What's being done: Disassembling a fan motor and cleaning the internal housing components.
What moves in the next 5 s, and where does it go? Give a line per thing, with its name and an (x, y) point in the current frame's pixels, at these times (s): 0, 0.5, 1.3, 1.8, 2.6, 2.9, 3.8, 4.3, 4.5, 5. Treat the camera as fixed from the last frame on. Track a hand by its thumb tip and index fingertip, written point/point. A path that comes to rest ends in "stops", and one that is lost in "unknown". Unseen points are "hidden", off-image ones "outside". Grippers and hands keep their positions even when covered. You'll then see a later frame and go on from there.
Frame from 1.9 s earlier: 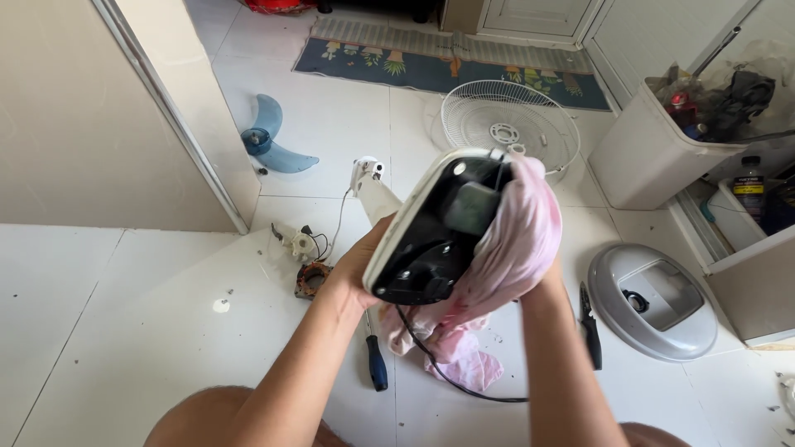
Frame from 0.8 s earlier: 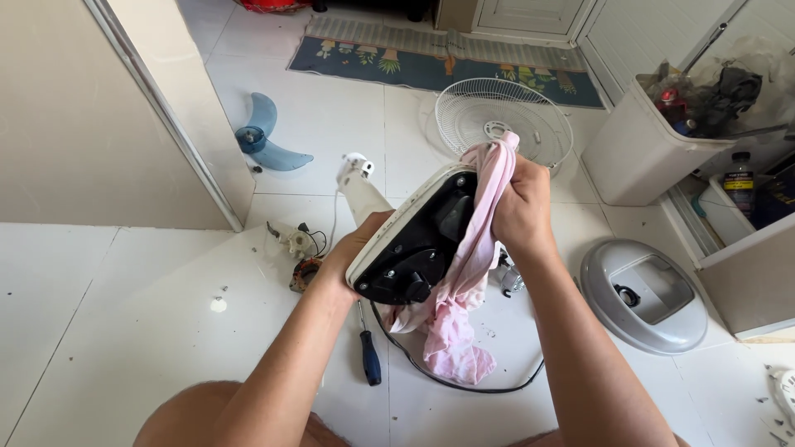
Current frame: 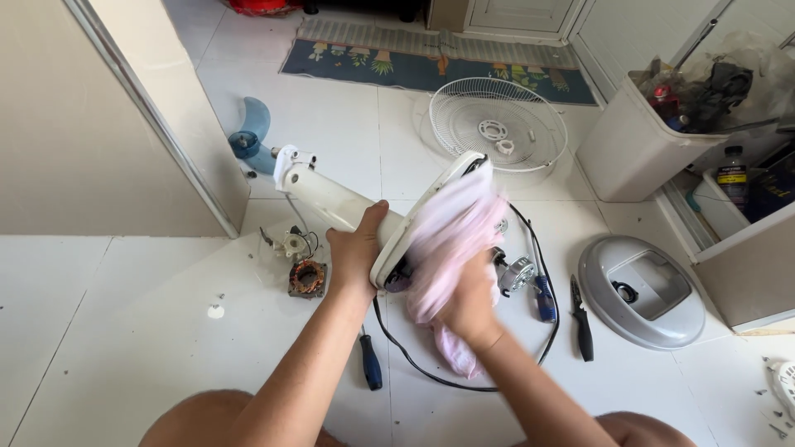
white fan stand with black base plate: (404, 223) (408, 221) (402, 227) (405, 209) (383, 190) (390, 193) (386, 185) (368, 176) stops
pink cloth: (453, 248) (407, 277) (467, 231) (516, 243) (403, 259) (411, 268) (398, 317) (460, 308) (463, 328) (468, 334)
left hand: (379, 203)/(354, 222) (385, 211)/(346, 236) (378, 213)/(397, 225) (375, 199)/(399, 202) (348, 204)/(373, 207) (361, 207)/(388, 214) (347, 216)/(376, 217) (343, 187)/(362, 174) stops
right hand: (425, 286)/(443, 240) (416, 292)/(409, 269) (475, 201)/(489, 184) (508, 213)/(497, 174) (389, 312)/(378, 286) (393, 227)/(390, 210) (379, 287)/(391, 260) (450, 330)/(450, 295) (486, 346)/(489, 343) (407, 346)/(410, 341)

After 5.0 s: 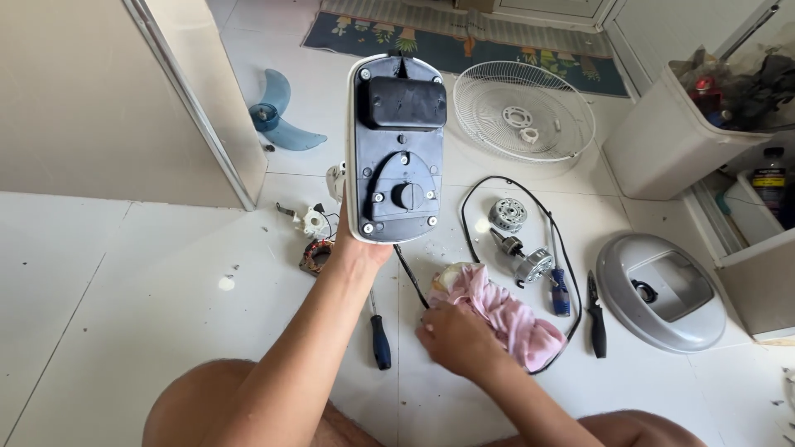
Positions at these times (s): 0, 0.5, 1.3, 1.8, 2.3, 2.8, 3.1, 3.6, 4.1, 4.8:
white fan stand with black base plate: (395, 151) (409, 148) (392, 182) (390, 183) (386, 184) (420, 157) (393, 160) (418, 149) (385, 124) (394, 134)
pink cloth: (503, 317) (503, 317) (503, 317) (503, 317) (478, 319) (385, 231) (412, 253) (467, 245) (577, 299) (515, 376)
black power cord: (556, 354) (475, 362) (480, 382) (483, 377) (542, 304) stops
left hand: (367, 166)/(388, 156) (364, 169)/(392, 171) (389, 176)/(359, 180) (385, 179)/(355, 194) (370, 176)/(366, 184) (373, 180)/(403, 189) (355, 174)/(391, 182) (379, 171)/(399, 170) (331, 152)/(358, 144) (337, 158)/(362, 152)
right hand: (422, 331)/(425, 325) (437, 310)/(444, 300) (444, 308)/(441, 312) (451, 300)/(453, 300) (498, 304)/(500, 286) (423, 226)/(451, 205) (478, 235)/(456, 226) (508, 187)/(450, 219) (570, 326)/(570, 316) (370, 364)/(395, 348)

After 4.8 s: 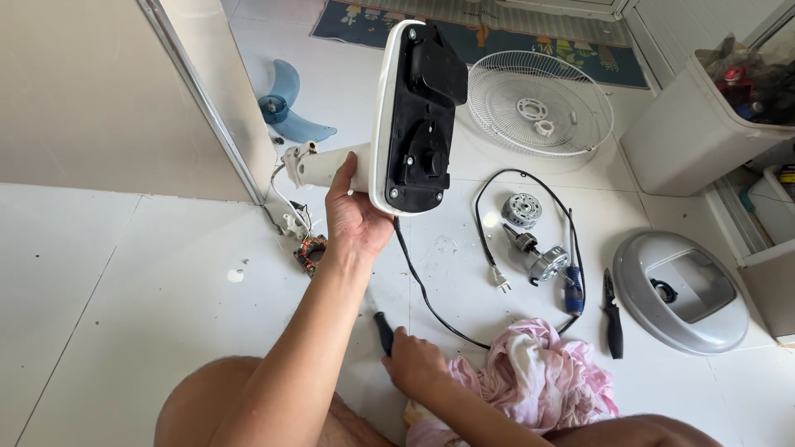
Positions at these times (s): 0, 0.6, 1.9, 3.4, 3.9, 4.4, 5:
white fan stand with black base plate: (407, 130) (405, 119) (399, 116) (411, 135) (420, 142) (430, 152) (432, 163)
pink cloth: (528, 379) (527, 372) (468, 312) (495, 310) stops
short screwdriver with dark blue handle: (383, 328) (381, 334) (381, 334) (573, 243) (564, 230) (563, 230) (556, 233)
left hand: (349, 155)/(374, 149) (345, 147)/(375, 137) (346, 145)/(368, 134) (360, 151)/(388, 147) (374, 161)/(407, 151) (383, 160)/(415, 163) (390, 163)/(408, 165)
right hand: (380, 364)/(405, 347) (463, 340)/(452, 324) (369, 299)/(353, 278) (573, 264)/(579, 231) (588, 238)/(585, 229) (588, 239)/(585, 230) (586, 239)/(578, 231)

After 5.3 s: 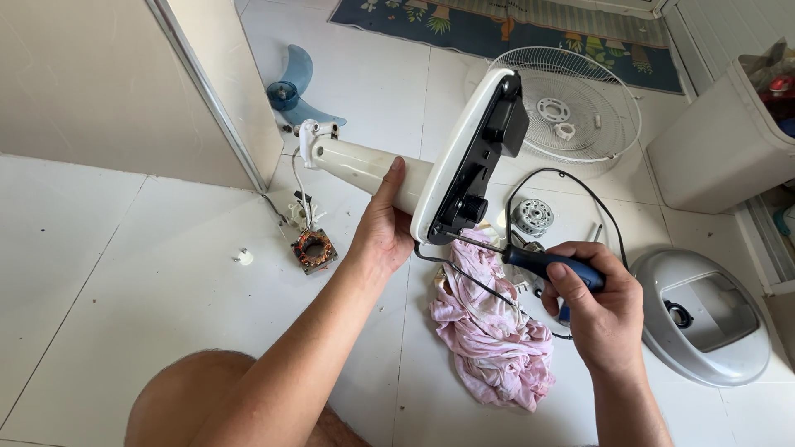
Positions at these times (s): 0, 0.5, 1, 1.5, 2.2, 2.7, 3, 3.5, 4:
white fan stand with black base plate: (441, 166) (434, 171) (427, 175) (415, 184) (417, 186) (423, 196) (431, 174) (419, 129) (418, 128)
short screwdriver with dark blue handle: (528, 260) (522, 259) (505, 262) (494, 262) (490, 271) (484, 283) (518, 274) (522, 271) (509, 273)
left hand: (396, 164)/(418, 167) (396, 163)/(401, 167) (389, 164)/(395, 167) (381, 167)/(375, 181) (383, 170)/(373, 171) (391, 176)/(378, 180) (384, 161)/(411, 168) (366, 148)/(401, 135) (360, 151)/(398, 137)
right hand: (554, 266)/(551, 256) (539, 274)/(550, 257) (530, 264)/(530, 268) (515, 279)/(519, 253) (498, 284)/(501, 264) (482, 297)/(495, 280) (512, 288)/(522, 263) (523, 290)/(528, 272) (512, 291)/(520, 271)

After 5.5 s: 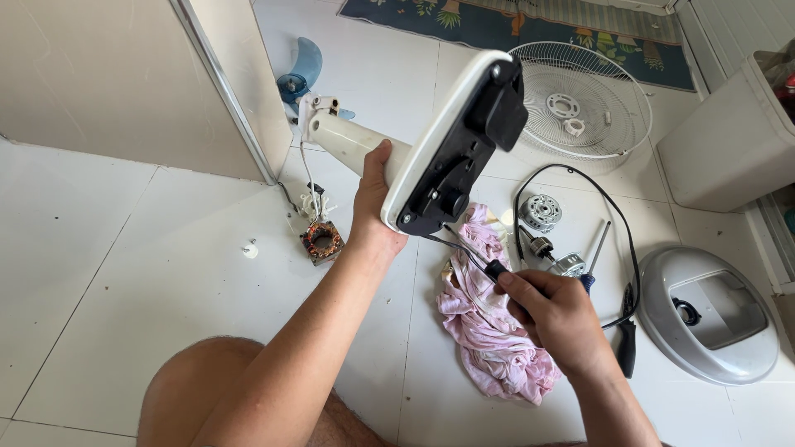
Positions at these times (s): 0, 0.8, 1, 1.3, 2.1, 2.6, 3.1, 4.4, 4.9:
white fan stand with black base plate: (437, 149) (432, 150) (435, 156) (433, 157) (432, 163) (423, 162) (416, 164) (419, 143) (433, 139)
short screwdriver with dark blue handle: (497, 271) (488, 270) (492, 272) (489, 271) (494, 274) (488, 265) (479, 268) (463, 331) (429, 417)
left hand: (382, 143)/(413, 150) (378, 141)/(405, 145) (382, 143)/(404, 147) (384, 145)/(398, 147) (385, 149)/(398, 155) (376, 146)/(393, 151) (368, 147)/(386, 153) (358, 142)/(390, 136) (373, 146)/(395, 149)
right hand: (506, 281)/(499, 294) (491, 285)/(503, 269) (515, 272)/(503, 281) (489, 289)/(499, 271) (522, 277)/(515, 268) (494, 285)/(505, 257) (486, 281)/(490, 280) (472, 324)/(475, 314) (553, 298)/(588, 288)

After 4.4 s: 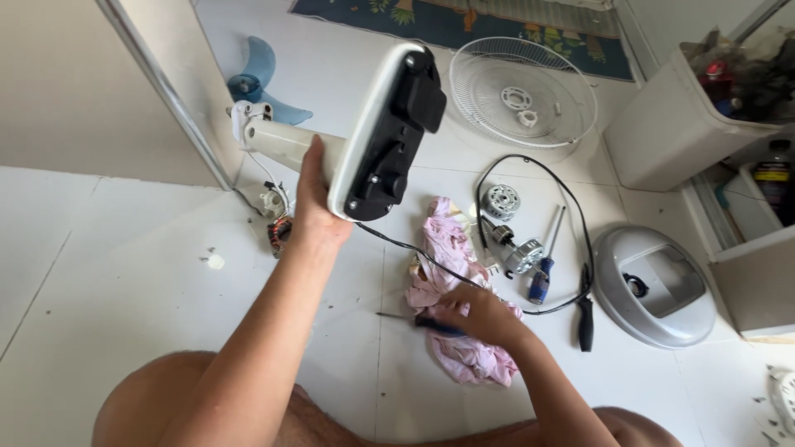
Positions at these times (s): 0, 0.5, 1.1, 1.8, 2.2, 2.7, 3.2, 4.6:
white fan stand with black base plate: (375, 139) (389, 134) (335, 121) (312, 122) (318, 122) (326, 127) (327, 129) (336, 129)
short screwdriver with dark blue handle: (429, 323) (399, 410) stops
long screwdriver with bright blue handle: (545, 266) (546, 266) (588, 213) (555, 219) (515, 221) (514, 217) (514, 220) (518, 223)
left hand: (313, 140)/(346, 133) (329, 143)/(352, 145) (304, 125)/(334, 115) (286, 129)/(317, 115) (288, 127)/(320, 111) (292, 135)/(329, 120) (294, 134)/(330, 121) (302, 135)/(335, 125)
right hand: (439, 315)/(442, 305) (515, 283)/(548, 272) (592, 235)/(587, 232) (578, 232)/(582, 218) (532, 229)/(542, 214) (523, 228)/(530, 210) (522, 232)/(529, 208) (527, 232)/(536, 210)

